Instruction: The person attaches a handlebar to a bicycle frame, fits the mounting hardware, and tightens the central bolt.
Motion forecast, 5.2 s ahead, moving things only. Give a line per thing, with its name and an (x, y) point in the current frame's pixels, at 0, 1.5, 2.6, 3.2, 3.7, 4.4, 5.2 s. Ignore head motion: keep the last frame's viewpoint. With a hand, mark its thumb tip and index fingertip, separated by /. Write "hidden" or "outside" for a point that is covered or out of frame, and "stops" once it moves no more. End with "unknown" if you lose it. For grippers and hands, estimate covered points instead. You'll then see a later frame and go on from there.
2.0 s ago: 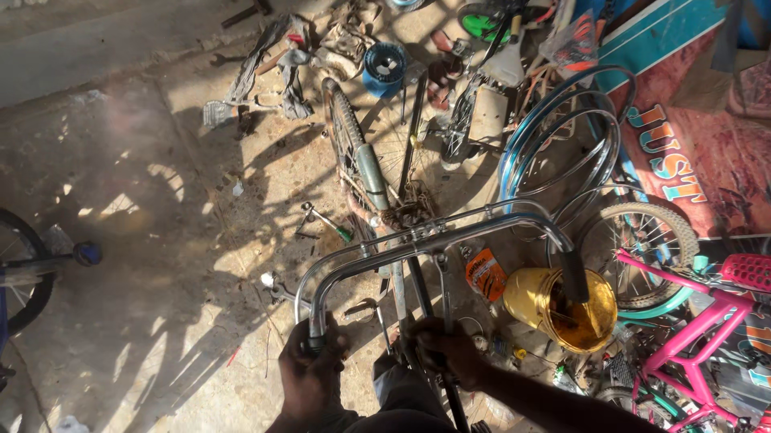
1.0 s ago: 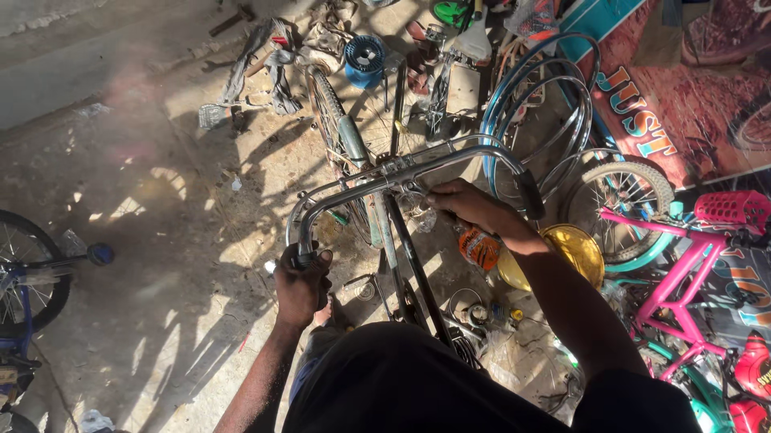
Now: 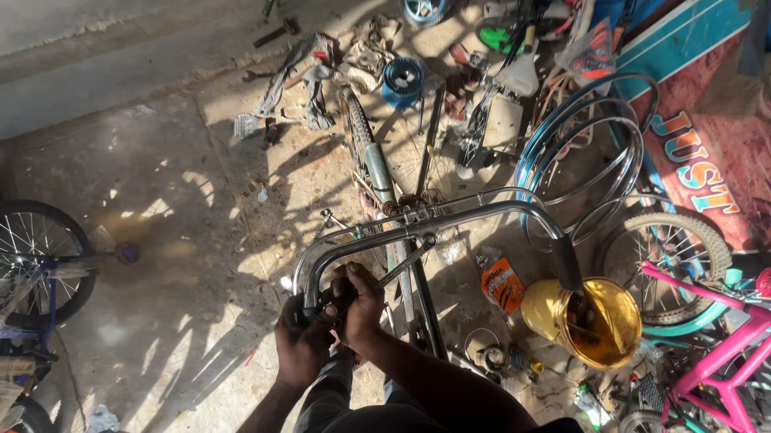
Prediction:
chrome bicycle handlebar: (419, 227) (424, 240) (419, 244) (435, 247) (421, 239) (424, 239) (431, 242)
steel wrench: (401, 267) (453, 260) (464, 285) (425, 295) (436, 286) (454, 255) (458, 293)
left hand: (329, 305)/(324, 297) (340, 318)/(328, 308) (335, 328)/(334, 319) (346, 338)/(337, 330) (341, 321)/(332, 311) (340, 318)/(329, 311) (345, 333)/(336, 325)
right hand: (356, 265)/(345, 267) (457, 266)/(451, 272) (466, 326)/(455, 326) (390, 311)/(365, 323) (431, 298)/(419, 298) (465, 262)/(467, 278) (442, 336)/(430, 338)

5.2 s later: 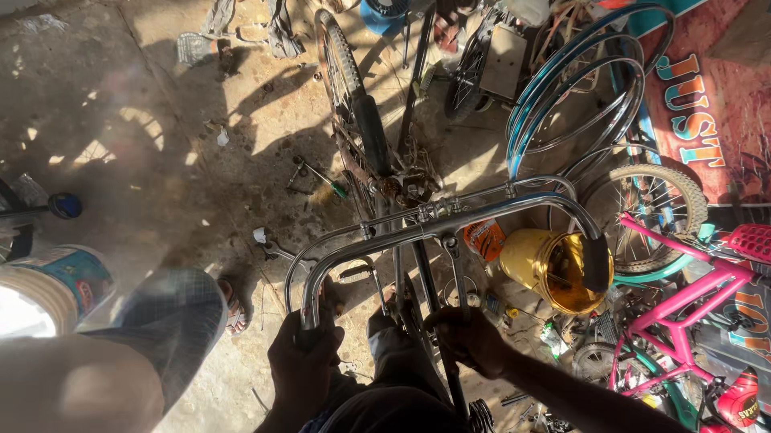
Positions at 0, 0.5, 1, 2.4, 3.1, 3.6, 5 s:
steel wrench: (459, 279) (417, 281) (428, 285) (461, 272) (439, 280) (430, 279) (472, 256)
left hand: (338, 333)/(326, 322) (328, 331)/(320, 317) (333, 325)/(322, 314) (323, 325)/(314, 315) (319, 329)/(313, 314) (318, 327)/(309, 312) (334, 317)/(318, 303)
right hand: (441, 326)/(427, 326) (371, 297)/(352, 315) (442, 300)/(424, 303) (455, 314)/(444, 316) (417, 308)/(399, 316) (405, 308)/(385, 315) (486, 286)/(474, 287)

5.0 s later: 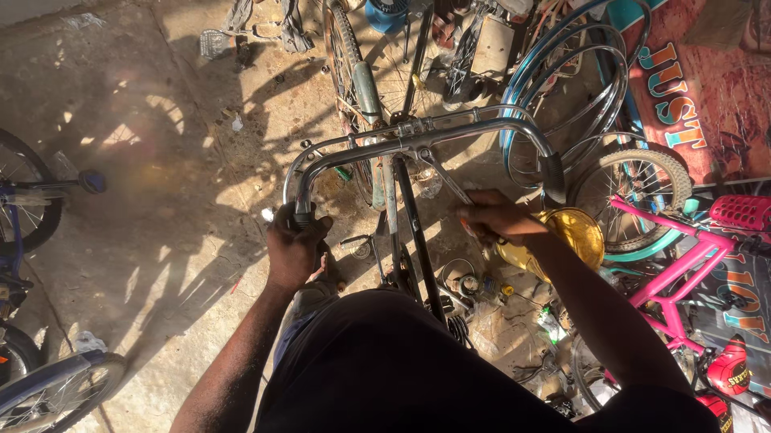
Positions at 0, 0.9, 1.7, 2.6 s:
chrome bicycle handlebar: (411, 142) (438, 195) (436, 184) (428, 173)
steel wrench: (452, 184) (472, 236) (459, 243) (441, 229)
left hand: (328, 219)/(315, 211) (335, 276)/(313, 266) (335, 268)/(312, 254) (329, 254)/(308, 243)
right hand: (464, 209)/(455, 214) (464, 263)/(457, 266) (433, 269)/(429, 271) (427, 258)/(417, 250)

